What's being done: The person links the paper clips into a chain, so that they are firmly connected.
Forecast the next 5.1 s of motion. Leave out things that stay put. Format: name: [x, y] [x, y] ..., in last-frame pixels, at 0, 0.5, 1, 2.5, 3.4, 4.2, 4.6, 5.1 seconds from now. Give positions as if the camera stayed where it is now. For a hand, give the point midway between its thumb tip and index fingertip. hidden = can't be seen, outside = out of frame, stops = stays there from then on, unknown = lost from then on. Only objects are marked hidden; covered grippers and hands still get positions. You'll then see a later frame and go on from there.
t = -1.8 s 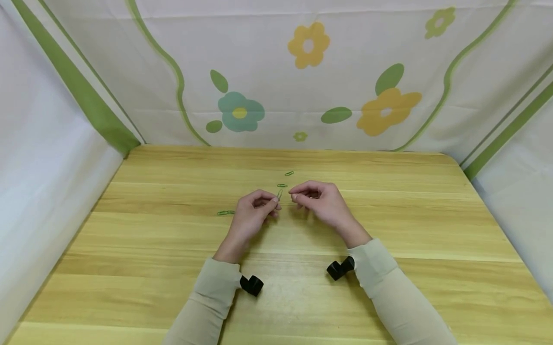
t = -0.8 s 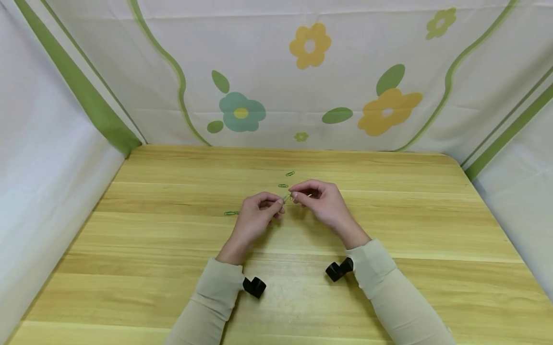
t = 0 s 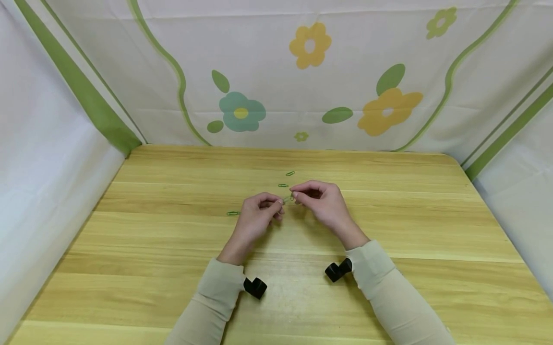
green paper clip chain: [236, 213] [238, 214] [239, 214] [272, 220] [274, 216] [266, 216] [269, 216] [275, 218]
green paper clip: [291, 197] [291, 198] [291, 199] [293, 201] [280, 194] [264, 191] [270, 191] [277, 193]
left hand: [283, 203] [283, 204] [285, 204] [282, 206] [280, 200] [264, 192] [269, 194] [278, 197]

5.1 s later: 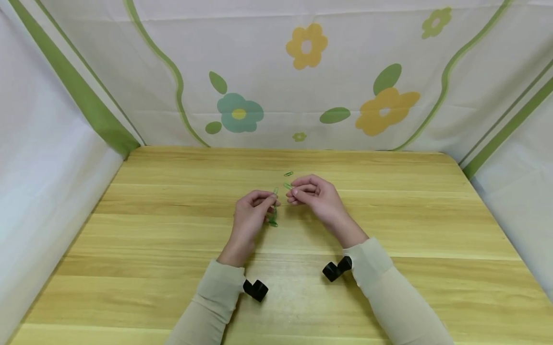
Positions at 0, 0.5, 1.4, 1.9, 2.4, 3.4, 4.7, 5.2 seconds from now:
green paper clip: [289, 187] [291, 189] [289, 193] [290, 192] [290, 193] [289, 194] [276, 192] [273, 190]
left hand: [276, 197] [279, 197] [285, 202] [286, 202] [287, 203] [284, 201] [278, 196] [274, 194]
right hand: [292, 188] [294, 192] [292, 195] [292, 194] [293, 195] [293, 197] [296, 171] [291, 175]

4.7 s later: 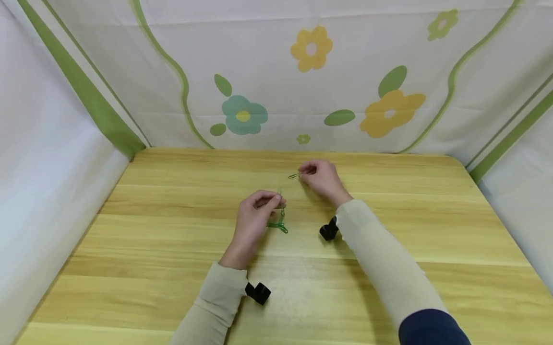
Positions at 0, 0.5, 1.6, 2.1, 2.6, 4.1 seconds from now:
green paper clip chain: [281, 222] [279, 222] [284, 224] [284, 226] [284, 227] [303, 217]
green paper clip: [280, 194] [277, 192] [291, 198] [295, 201] [295, 205] hidden
green paper clip: [293, 175] [291, 176] [304, 193] [300, 196] [299, 199] [322, 198]
left hand: [281, 198] [278, 196] [291, 203] [293, 207] [295, 207] [318, 204]
right hand: [300, 173] [295, 177] [306, 191] [301, 195] [299, 197] [322, 189]

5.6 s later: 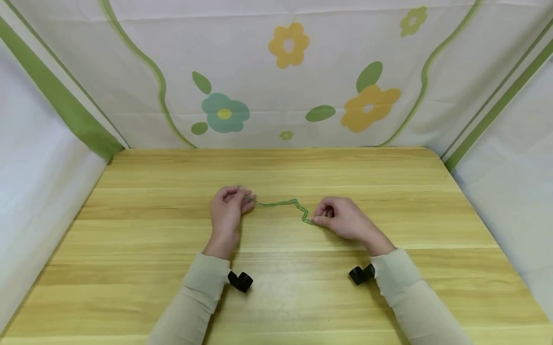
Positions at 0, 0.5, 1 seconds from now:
green paper clip chain: [283, 202] [280, 205] [291, 220]
left hand: [242, 188] [217, 182] [260, 182]
right hand: [316, 220] [334, 202] [327, 194]

